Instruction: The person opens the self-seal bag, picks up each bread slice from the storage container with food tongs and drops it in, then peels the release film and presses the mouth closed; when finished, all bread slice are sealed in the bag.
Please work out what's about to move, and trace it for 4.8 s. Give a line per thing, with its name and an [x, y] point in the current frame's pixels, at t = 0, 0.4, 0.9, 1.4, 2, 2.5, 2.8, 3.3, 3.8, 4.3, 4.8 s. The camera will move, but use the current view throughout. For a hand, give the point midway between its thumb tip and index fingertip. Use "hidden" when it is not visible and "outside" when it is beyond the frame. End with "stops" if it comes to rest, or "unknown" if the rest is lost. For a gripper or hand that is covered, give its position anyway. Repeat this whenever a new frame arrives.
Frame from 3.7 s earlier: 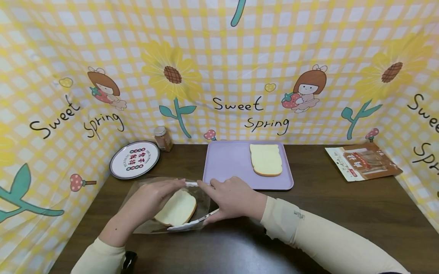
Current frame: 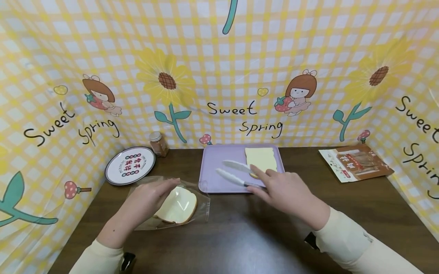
white-tipped metal food tongs: [252, 181] [274, 167] [285, 165] [272, 174] [267, 182] [268, 183] [269, 183] [268, 183] [268, 183] [268, 182] [269, 179]
right hand: [241, 178] [262, 158] [276, 154] [266, 166] [261, 172] [263, 174] [264, 176] [263, 176] [262, 177] [262, 176] [264, 172]

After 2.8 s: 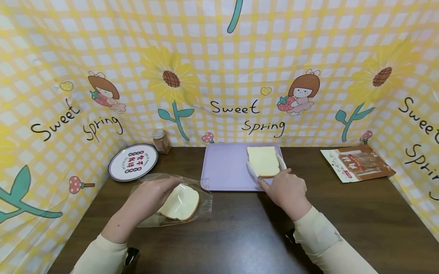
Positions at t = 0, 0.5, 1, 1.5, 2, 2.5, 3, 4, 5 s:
white-tipped metal food tongs: [271, 182] [270, 181] [269, 182] [270, 181] [271, 178] [273, 173] [273, 172] [276, 182] [275, 213]
white bread slice: [263, 161] [263, 161] [263, 161] [262, 161] [260, 157] [261, 154] [259, 152] [248, 159] [238, 199]
right hand: [266, 175] [264, 175] [263, 176] [264, 175] [266, 171] [268, 167] [268, 167] [269, 176] [263, 203]

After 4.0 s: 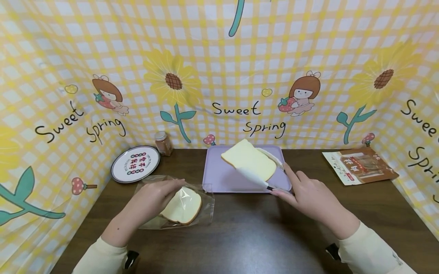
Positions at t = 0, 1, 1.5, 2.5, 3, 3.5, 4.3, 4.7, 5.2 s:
white-tipped metal food tongs: [278, 184] [276, 215] [268, 213] [254, 207] [249, 206] [239, 209] [236, 210] [234, 208] [232, 206]
white bread slice: [249, 161] [239, 201] [232, 202] [220, 199] [216, 196] [207, 200] [202, 202] [201, 202] [199, 200]
right hand: [270, 178] [265, 205] [256, 203] [242, 198] [237, 197] [229, 201] [226, 201] [224, 200] [222, 198]

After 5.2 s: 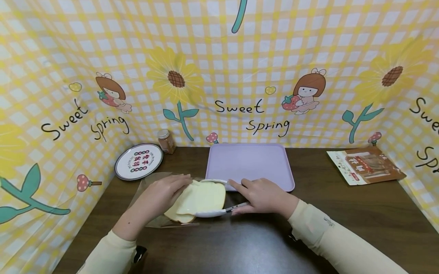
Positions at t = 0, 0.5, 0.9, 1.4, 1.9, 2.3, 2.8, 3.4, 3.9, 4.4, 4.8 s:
white-tipped metal food tongs: [234, 205] [230, 206] [227, 206] [224, 206] [224, 206] [221, 200] [220, 202] [217, 207] [210, 207] [207, 207] [206, 210]
white bread slice: [177, 215] [177, 215] [177, 215] [177, 215] [177, 215] [177, 215] [183, 217] [181, 221] stops
white bread slice: [201, 198] [197, 200] [195, 200] [193, 201] [192, 202] [194, 193] [192, 198] [188, 203] [184, 203] stops
right hand: [224, 196] [220, 197] [218, 196] [215, 196] [213, 197] [213, 193] [212, 194] [207, 197] [201, 197] stops

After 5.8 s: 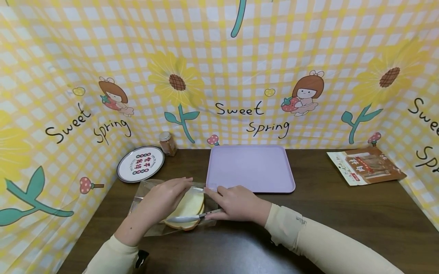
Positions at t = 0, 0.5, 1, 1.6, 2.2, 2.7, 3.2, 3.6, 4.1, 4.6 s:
white-tipped metal food tongs: [207, 212] [207, 212] [207, 212] [211, 208] [231, 201] [260, 189] [292, 172] [316, 163] [327, 166] [327, 177]
right hand: [200, 202] [200, 204] [202, 204] [203, 203] [223, 198] [252, 187] [286, 171] [306, 161] [318, 164] [318, 174]

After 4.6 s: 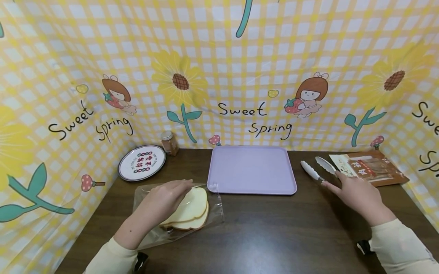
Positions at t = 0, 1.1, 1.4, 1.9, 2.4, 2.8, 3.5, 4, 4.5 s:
white-tipped metal food tongs: [330, 180] [331, 183] [332, 185] [331, 184] [334, 190] stops
left hand: [185, 186] [186, 186] [185, 187] [185, 186] [181, 176] [188, 159] [199, 171] [203, 175] [203, 173]
right hand: [320, 177] [322, 185] [323, 186] [320, 182] [283, 168] [251, 157] [216, 160] [208, 170] [207, 173]

